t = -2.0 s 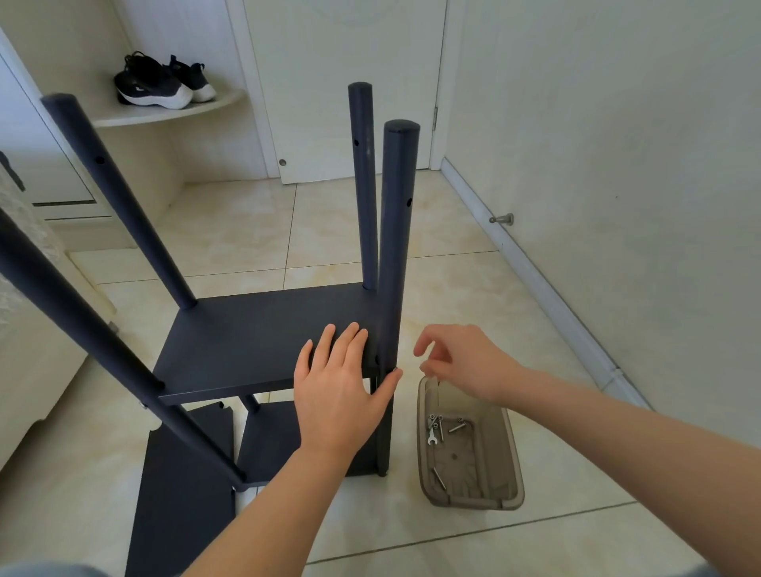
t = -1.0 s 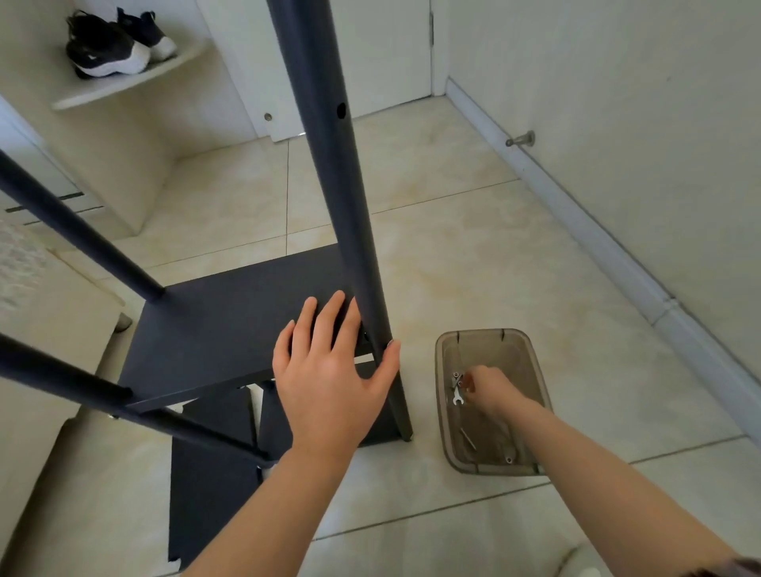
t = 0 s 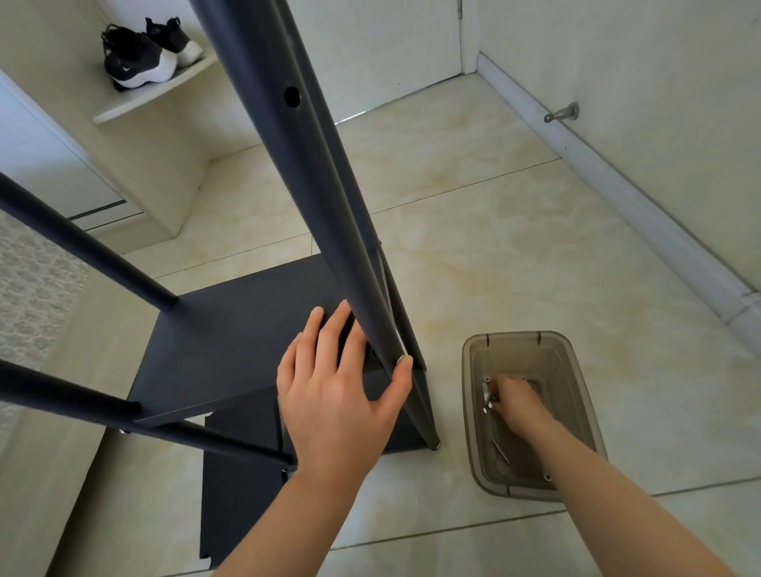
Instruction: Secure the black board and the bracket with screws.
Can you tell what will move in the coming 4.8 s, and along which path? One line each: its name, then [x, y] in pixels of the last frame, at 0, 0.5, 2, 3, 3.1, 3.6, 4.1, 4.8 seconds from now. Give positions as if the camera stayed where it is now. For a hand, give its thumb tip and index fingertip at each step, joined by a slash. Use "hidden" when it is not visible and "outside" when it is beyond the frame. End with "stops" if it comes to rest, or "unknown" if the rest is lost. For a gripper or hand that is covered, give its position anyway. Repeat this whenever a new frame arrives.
black four-post shelf frame: [250, 335] [250, 335] [251, 332] [92, 351] [81, 356] [89, 365] [123, 414] [129, 446]
left hand: [399, 346]/[365, 321] [400, 348]/[367, 330] [403, 340]/[366, 298] [162, 240]/[158, 268] [139, 241]/[140, 271] [113, 301]/[106, 275] [122, 396]/[127, 354] [148, 454]/[139, 412]
right hand: [497, 399]/[496, 391] [504, 399]/[495, 387] [416, 331]/[398, 353] [225, 229]/[228, 247] [208, 228]/[212, 245] [184, 249]/[186, 263] [186, 323]/[196, 324] [188, 376]/[201, 379]

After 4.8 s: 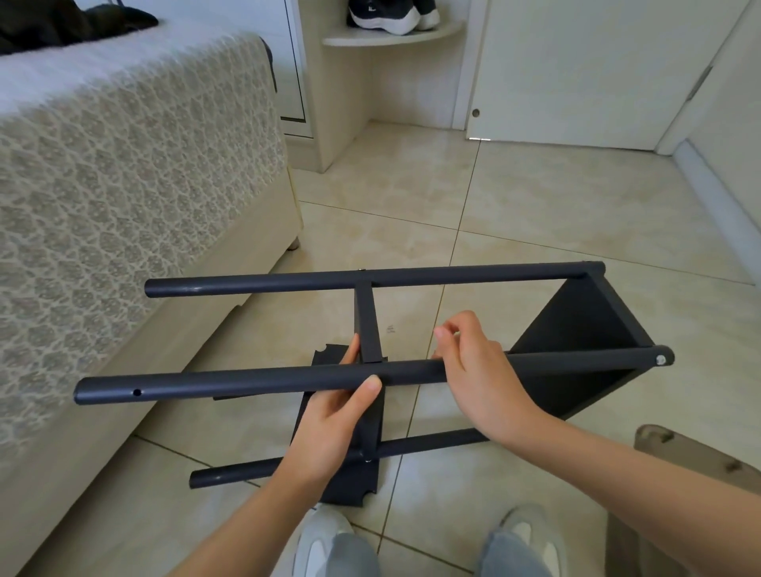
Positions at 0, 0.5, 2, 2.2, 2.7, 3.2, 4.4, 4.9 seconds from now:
black four-post shelf frame: [369, 363] [368, 366] [370, 346] [368, 346] [367, 352] [366, 366] [368, 382] [367, 383]
left hand: [378, 379]/[358, 331] [375, 378]/[379, 402] [387, 386]/[402, 312] [385, 385]/[396, 314] [388, 393]/[393, 331] [389, 409]/[389, 348] [387, 434]/[389, 365] [389, 432]/[389, 364]
right hand: [436, 326]/[438, 334] [436, 331]/[437, 341] [377, 358]/[370, 358] [377, 365]/[367, 362] [378, 373]/[372, 377] [375, 391]/[363, 398] [374, 407]/[359, 419] [368, 410]/[356, 420]

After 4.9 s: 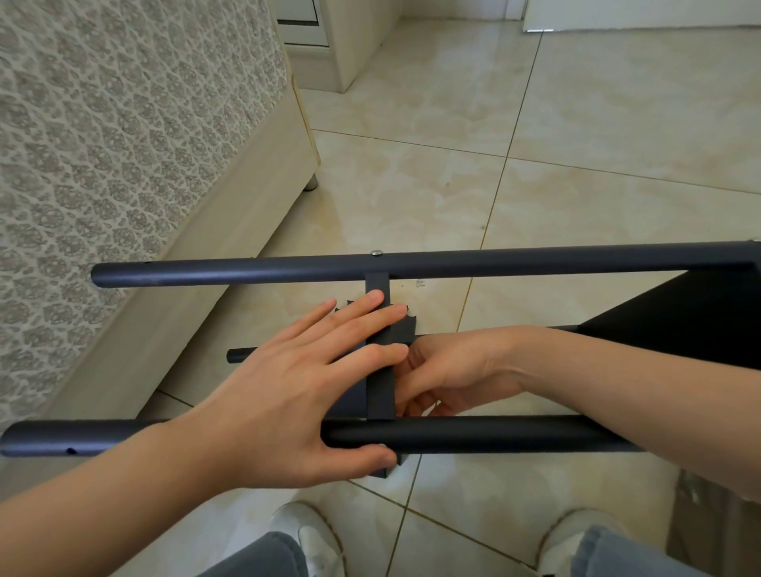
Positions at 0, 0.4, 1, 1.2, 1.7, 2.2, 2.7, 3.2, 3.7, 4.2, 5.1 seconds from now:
left hand: [403, 455]/[407, 354] [401, 450]/[408, 354] [401, 450]/[408, 354] [402, 449]/[409, 352] [401, 445]/[408, 350] [398, 443]/[408, 348] stops
right hand: [381, 405]/[368, 415] [384, 402]/[369, 413] [386, 403]/[374, 412] [383, 401]/[369, 411] [383, 403]/[368, 411] [382, 400]/[364, 408] [384, 399]/[366, 408] [387, 394]/[374, 407] [387, 392]/[374, 404] [388, 396]/[381, 403] [385, 391]/[384, 409]

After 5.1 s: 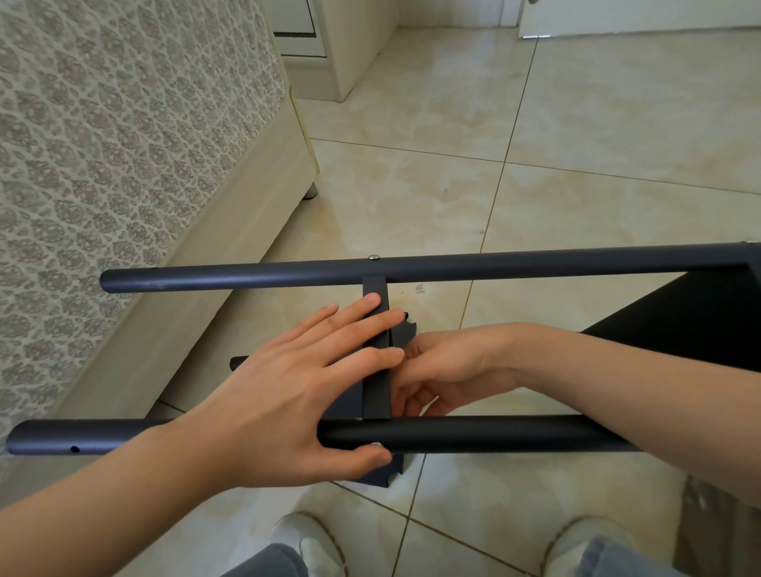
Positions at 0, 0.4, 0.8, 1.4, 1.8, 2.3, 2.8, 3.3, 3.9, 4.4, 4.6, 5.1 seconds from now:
black four-post shelf frame: [377, 377] [376, 381] [376, 382] [376, 379] [376, 374] [378, 363] [376, 381] [370, 407] [372, 387] [377, 326] [377, 296] [410, 208]
left hand: [394, 451]/[404, 357] [394, 460]/[404, 364] [394, 460]/[404, 364] [393, 454]/[401, 360] [391, 445]/[402, 354] [388, 424]/[399, 338] [384, 432]/[393, 354] [315, 455]/[318, 433] [266, 378]/[275, 356] [268, 277]/[273, 256] [279, 201]/[279, 179] outside
right hand: [382, 401]/[381, 419] [384, 410]/[381, 425] [383, 414]/[380, 424] [386, 409]/[368, 417] [380, 404]/[369, 414] [390, 387]/[387, 402] [422, 407]/[404, 398] [430, 412]/[399, 389] [457, 388]/[435, 365] [490, 335]/[485, 319] [520, 304]/[508, 284] [622, 299]/[629, 271]

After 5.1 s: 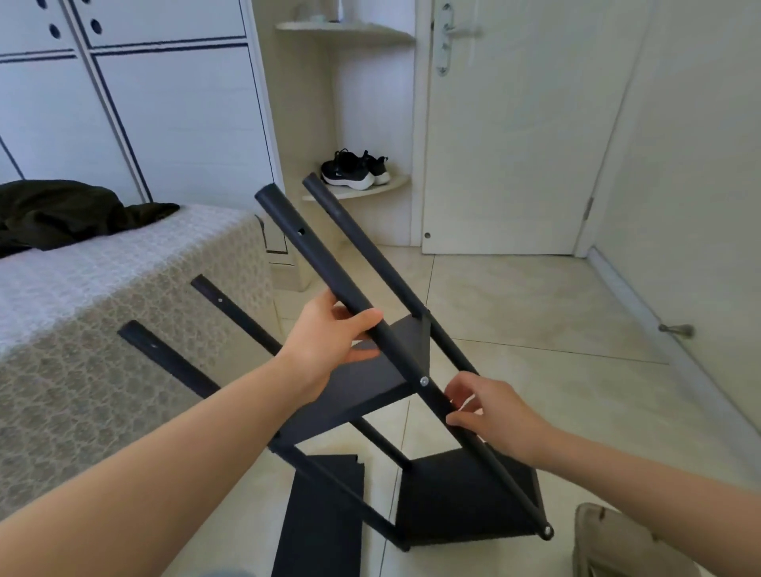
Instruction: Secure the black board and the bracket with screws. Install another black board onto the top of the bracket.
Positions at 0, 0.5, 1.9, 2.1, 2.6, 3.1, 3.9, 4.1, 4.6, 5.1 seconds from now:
black four-post shelf frame: [357, 381] [419, 397] [468, 408] [475, 410] [488, 412] [498, 415] stops
black board with notched corners: [321, 523] [321, 523] [321, 523] [321, 523] [321, 523] [321, 523] [321, 523] [321, 523] [309, 530] [302, 530]
left hand: [378, 313]/[369, 297] [520, 349]/[508, 325] [464, 461]/[497, 411] [469, 466]/[506, 414] [479, 469]/[520, 419] [481, 494]/[503, 465] [306, 564]/[304, 553] [292, 576]/[288, 567] outside/[277, 573] outside/[267, 570]
right hand: [444, 414]/[443, 402] [521, 419]/[520, 393] [602, 450]/[597, 415] [613, 453]/[609, 420] [628, 458]/[627, 424] [617, 526]/[632, 537] [393, 569]/outside outside outside outside/[358, 575]

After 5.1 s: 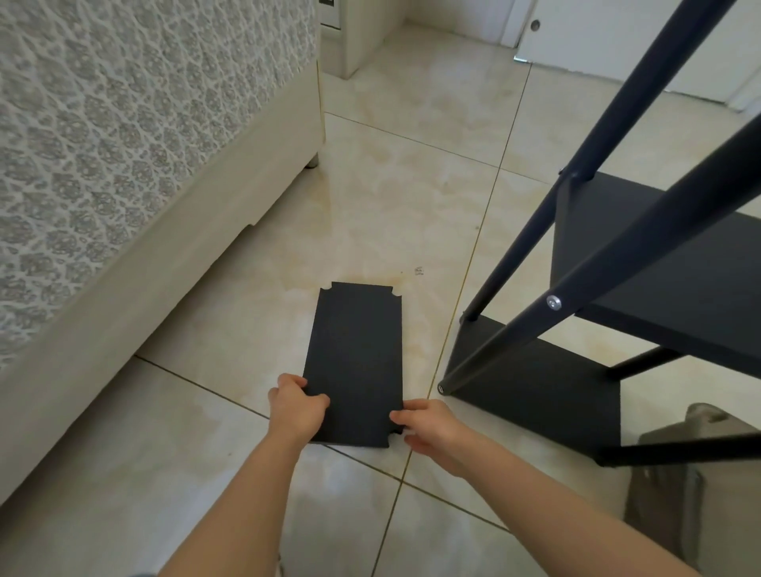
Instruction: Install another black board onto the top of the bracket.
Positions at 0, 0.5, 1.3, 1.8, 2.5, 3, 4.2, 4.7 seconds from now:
black board with notched corners: [356, 363] [367, 350] hidden hidden hidden hidden hidden hidden
left hand: [321, 398]/[303, 385] [325, 355]/[315, 369] [197, 150]/[248, 210] unknown
right hand: [390, 414]/[400, 408] [408, 367]/[405, 368] outside/[669, 374] unknown

